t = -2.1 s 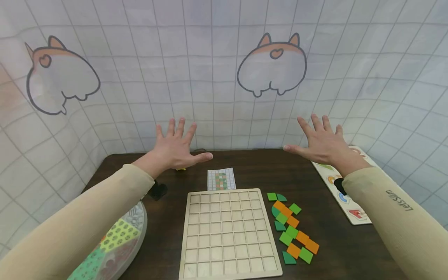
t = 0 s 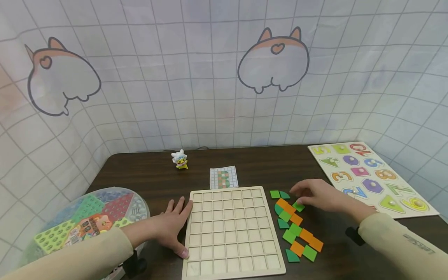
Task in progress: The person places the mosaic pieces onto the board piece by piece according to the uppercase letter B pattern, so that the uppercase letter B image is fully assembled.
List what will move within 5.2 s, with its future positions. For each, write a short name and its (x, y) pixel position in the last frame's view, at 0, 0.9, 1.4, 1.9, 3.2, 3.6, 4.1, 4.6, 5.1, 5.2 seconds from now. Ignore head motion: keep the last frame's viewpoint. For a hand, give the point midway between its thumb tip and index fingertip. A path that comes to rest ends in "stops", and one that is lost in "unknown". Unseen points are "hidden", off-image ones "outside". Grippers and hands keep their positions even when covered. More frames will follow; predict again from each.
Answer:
orange square tile: (296, 219) (297, 221) (298, 220) (282, 204) (219, 203) stops
right hand: (288, 196) (291, 218) (293, 218) (278, 202) (220, 202) (220, 203) (217, 203) (218, 201) (249, 187) (258, 184)

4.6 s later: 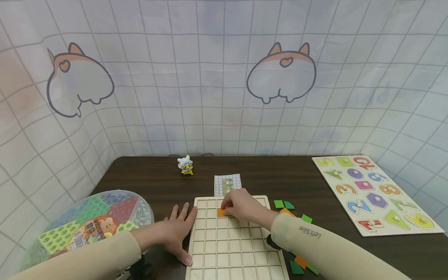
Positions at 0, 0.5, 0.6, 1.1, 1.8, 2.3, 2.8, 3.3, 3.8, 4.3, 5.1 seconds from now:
light green square tile: (279, 204) (279, 204) (279, 204) (279, 204) (278, 202) (278, 201) (265, 197) (239, 207) (233, 210) stops
right hand: (222, 208) (254, 196) (263, 193) (277, 197) (273, 200) (275, 199) (263, 197) (240, 205) (234, 209) stops

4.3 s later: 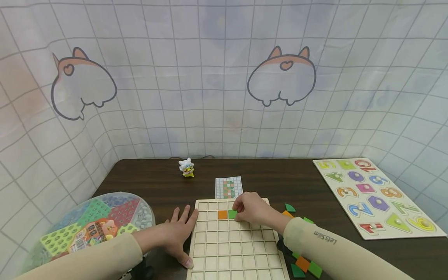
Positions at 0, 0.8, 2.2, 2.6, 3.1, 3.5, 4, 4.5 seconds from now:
dark green quarter-circle tile: (290, 208) (290, 208) (289, 208) (289, 207) (289, 206) (280, 202) (250, 210) (243, 214)
right hand: (233, 214) (232, 212) (285, 202) (286, 205) (285, 205) (276, 201) (248, 210) (241, 213)

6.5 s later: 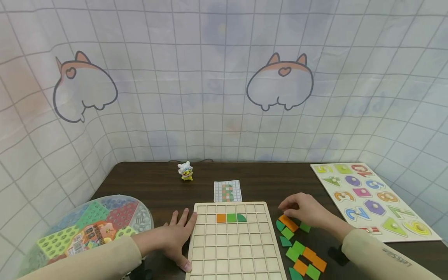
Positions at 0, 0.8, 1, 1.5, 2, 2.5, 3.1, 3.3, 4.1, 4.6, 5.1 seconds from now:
orange square tile: (284, 220) (283, 217) (282, 216) (281, 213) (276, 208) (252, 221) (244, 227) stops
right hand: (277, 209) (279, 214) (279, 213) (280, 212) (274, 208) (252, 219) (245, 226) (244, 227) (243, 224) (259, 215) (275, 219)

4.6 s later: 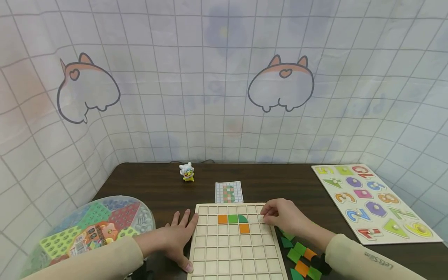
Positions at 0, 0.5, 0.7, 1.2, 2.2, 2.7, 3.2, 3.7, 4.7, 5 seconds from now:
dark green quarter-circle tile: (281, 227) (281, 227) (281, 227) (281, 225) (270, 224) (260, 227) (253, 227) (246, 239) stops
right hand: (260, 216) (276, 220) (276, 223) (276, 222) (266, 219) (256, 220) (250, 222) (245, 233) (246, 234) (247, 236)

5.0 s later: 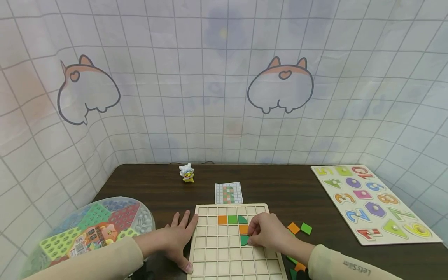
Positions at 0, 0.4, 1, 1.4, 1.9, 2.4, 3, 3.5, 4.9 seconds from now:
light green square tile: (306, 229) (306, 229) (306, 229) (306, 228) (306, 228) (306, 228) (306, 220) (280, 220) (237, 235)
right hand: (247, 237) (246, 236) (251, 232) (271, 220) (287, 221) (301, 225) (302, 218) (277, 218) (238, 234)

